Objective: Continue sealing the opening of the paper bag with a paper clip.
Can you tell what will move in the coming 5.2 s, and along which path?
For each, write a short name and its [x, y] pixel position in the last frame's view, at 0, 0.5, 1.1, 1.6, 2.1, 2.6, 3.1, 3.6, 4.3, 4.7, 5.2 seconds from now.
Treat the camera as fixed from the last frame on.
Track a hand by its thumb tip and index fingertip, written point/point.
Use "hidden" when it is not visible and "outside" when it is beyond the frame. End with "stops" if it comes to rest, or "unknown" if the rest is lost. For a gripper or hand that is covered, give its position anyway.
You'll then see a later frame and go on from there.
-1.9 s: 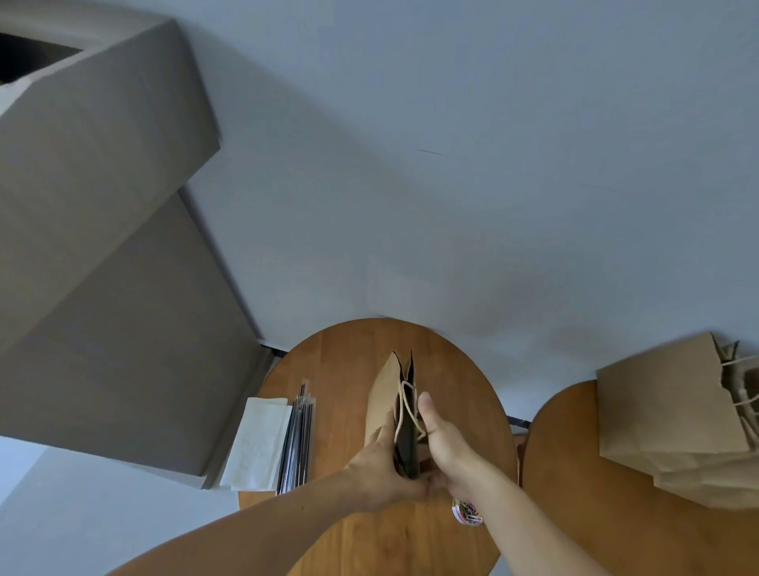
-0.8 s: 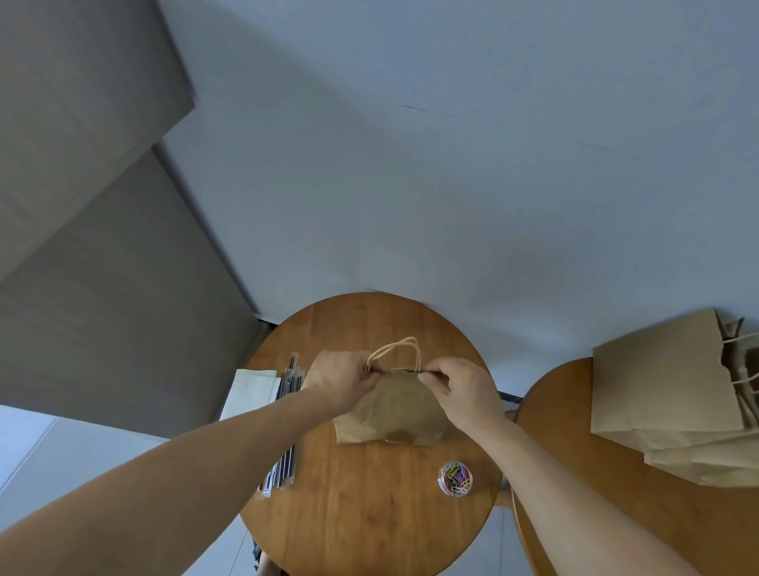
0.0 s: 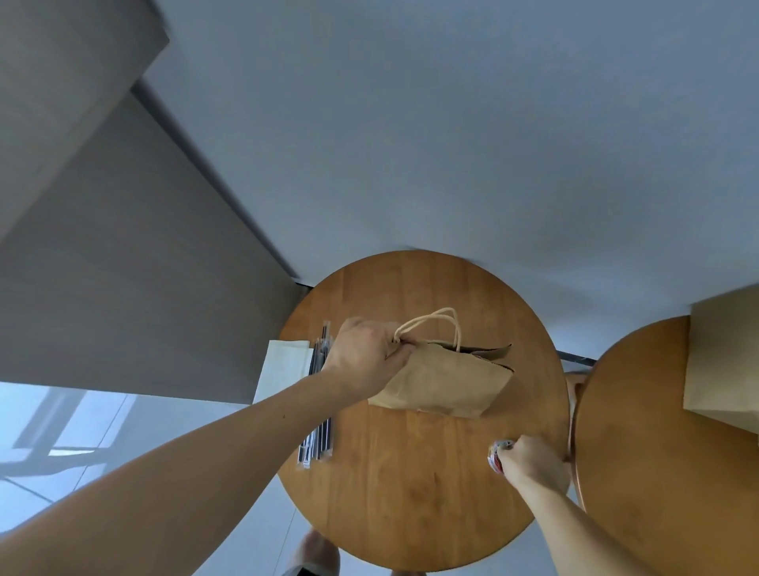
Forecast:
brown paper bag: [441, 379] [439, 377] [437, 377] [425, 380] [410, 382] [411, 382] [417, 388] [420, 379] [428, 379] [379, 320] hidden
yellow paper clip: hidden hidden hidden [474, 390] [412, 335] [413, 340] [418, 346] [418, 348] [429, 337] [367, 244] hidden
left hand: [406, 343]/[398, 358] [407, 340]/[401, 353] [411, 338]/[403, 350] [412, 338]/[415, 350] [408, 331]/[412, 341] [406, 334]/[412, 347] [409, 337]/[417, 350] [369, 369]/[365, 299] [362, 351]/[363, 360] [283, 281]/[292, 288] unknown
right hand: [512, 453]/[510, 469] [517, 454]/[515, 462] [517, 455]/[511, 450] [469, 398]/[472, 395] [418, 332]/[417, 327] [422, 334]/[425, 336] [419, 341]/[426, 341] [466, 367]/[488, 304] [493, 357]/[494, 365] [472, 253]/[476, 263] unknown

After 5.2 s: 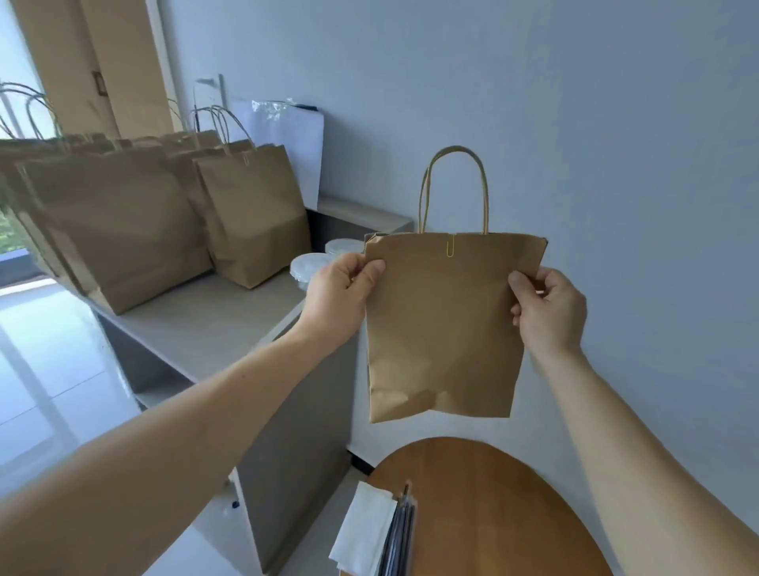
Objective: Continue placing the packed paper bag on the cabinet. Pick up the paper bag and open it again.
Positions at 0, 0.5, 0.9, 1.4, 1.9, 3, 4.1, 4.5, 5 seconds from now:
brown paper bag: [447, 324] [301, 210] [201, 178] [119, 224] [136, 228] [122, 212] hidden hidden hidden
yellow paper clip: [451, 246] [290, 85] [178, 75] [90, 150] [114, 164] [112, 167] hidden hidden hidden
left hand: [377, 263]/[377, 282] [204, 105]/[214, 143] [86, 91]/[99, 126] [23, 181]/[21, 209] [73, 203]/[57, 222] [281, 243]/[284, 208] [706, 500]/[705, 455] outside outside
right hand: [516, 272]/[516, 275] [397, 130]/[394, 131] [277, 119]/[277, 120] [185, 169]/[183, 165] [192, 161]/[181, 158] [297, 240]/[320, 213] outside outside outside

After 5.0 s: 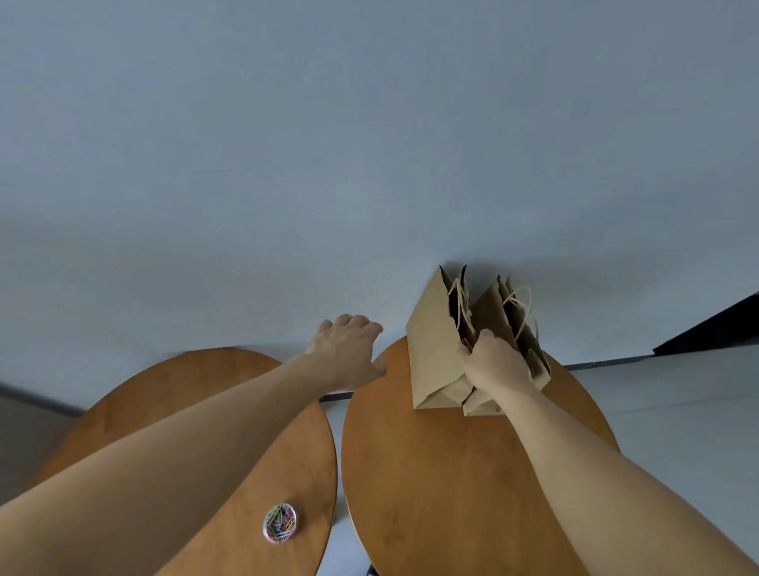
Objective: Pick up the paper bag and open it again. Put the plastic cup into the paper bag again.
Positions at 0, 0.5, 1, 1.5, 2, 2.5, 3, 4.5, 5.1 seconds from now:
brown paper bag: [436, 342] [376, 342] [147, 446] [111, 501] [145, 470] [166, 466] [161, 473] stops
left hand: [384, 357]/[379, 323] [323, 364]/[318, 329] [88, 467]/[95, 418] [64, 545]/[73, 493] [108, 483]/[94, 476] [31, 489]/[34, 503] [85, 520]/[92, 466] unknown
right hand: [462, 340]/[477, 350] [404, 338]/[410, 352] [155, 438]/[172, 446] [66, 524]/[130, 505] [141, 482]/[147, 477] [209, 437]/[224, 426] [111, 515]/[167, 443] outside outside

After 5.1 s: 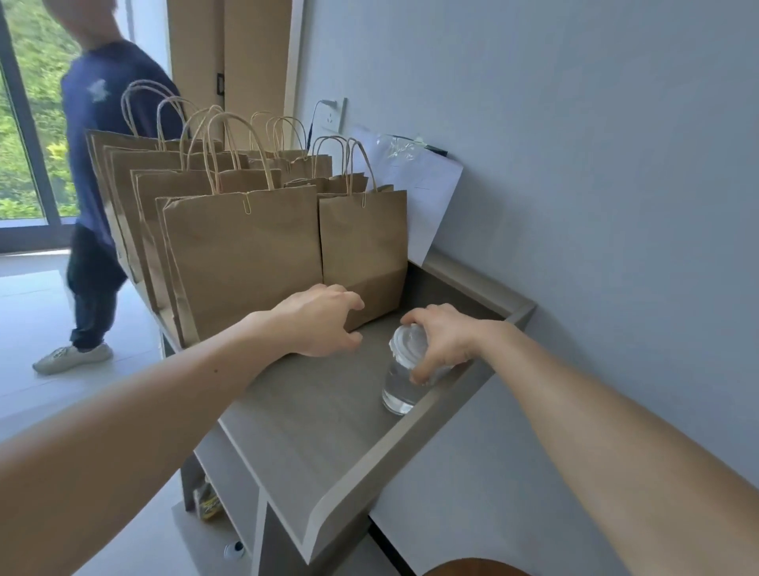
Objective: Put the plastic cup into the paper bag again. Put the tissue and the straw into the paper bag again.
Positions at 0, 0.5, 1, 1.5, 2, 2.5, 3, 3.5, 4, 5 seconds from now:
clear lidded plastic cup: [410, 366] [560, 310] outside outside outside outside outside outside outside hidden
left hand: [361, 333]/[363, 298] [472, 329]/[473, 290] outside/[675, 520] outside outside outside outside outside outside outside
right hand: [411, 383]/[400, 321] [561, 314]/[573, 246] outside outside outside outside outside outside outside outside

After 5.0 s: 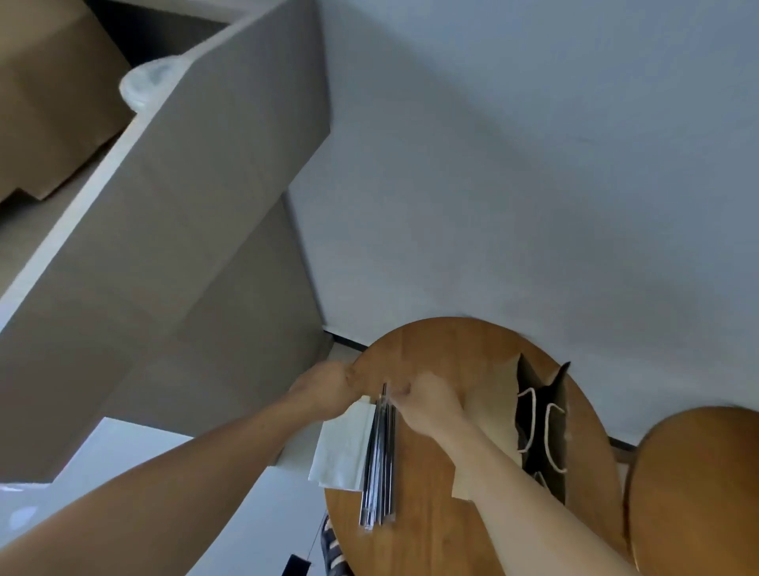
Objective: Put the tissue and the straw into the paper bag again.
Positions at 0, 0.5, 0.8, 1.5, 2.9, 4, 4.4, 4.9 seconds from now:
white tissue: [344, 444] [344, 444] [344, 444] [344, 444] [347, 428] [427, 335] [495, 320] [560, 345]
wrapped black straw: hidden hidden hidden hidden [394, 458] [427, 352] [508, 328] [578, 358]
left hand: [361, 382]/[355, 388] [331, 413]/[332, 404] [325, 420]/[328, 411] [318, 426]/[321, 418] [339, 411]/[344, 411] [431, 332]/[432, 330] [507, 301]/[503, 303] [573, 321]/[566, 321]
right hand: [399, 391]/[407, 412] [350, 444]/[363, 456] [352, 448]/[358, 463] [351, 444]/[355, 453] [387, 462]/[393, 475] [419, 369]/[426, 370] [519, 330]/[533, 306] [556, 357]/[559, 349]

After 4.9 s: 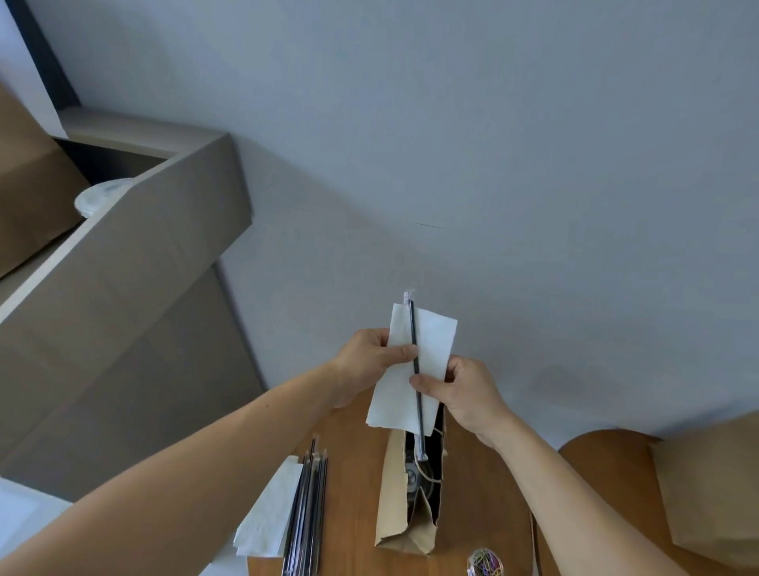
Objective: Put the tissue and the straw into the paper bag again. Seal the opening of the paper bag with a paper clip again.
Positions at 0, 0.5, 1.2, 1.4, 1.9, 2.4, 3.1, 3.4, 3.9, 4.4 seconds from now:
brown paper bag: [410, 489] [415, 474] [433, 485] [434, 477] [428, 476] [414, 476] stops
white tissue: [413, 368] [442, 338] [414, 474] [414, 483] [405, 480] [416, 465] hidden hidden hidden hidden
wrapped black straw: [416, 374] [442, 342] [416, 470] [416, 481] [405, 473] [413, 471] hidden hidden hidden hidden
left hand: [414, 348]/[416, 350] [424, 476]/[394, 475] [385, 465]/[388, 486] [384, 464]/[382, 484] [382, 464]/[379, 476] [407, 478]/[398, 458] [433, 485]/[426, 470] [404, 439]/[404, 453] [405, 438]/[402, 439] [401, 437]/[403, 438]
right hand: [409, 377]/[411, 371] [437, 349]/[439, 352] [416, 471]/[418, 470] [416, 474]/[413, 477] [400, 462]/[404, 457] [439, 394]/[453, 382] [434, 422]/[409, 447] [443, 438]/[442, 417] [442, 438]/[449, 445] [466, 427]/[464, 422]

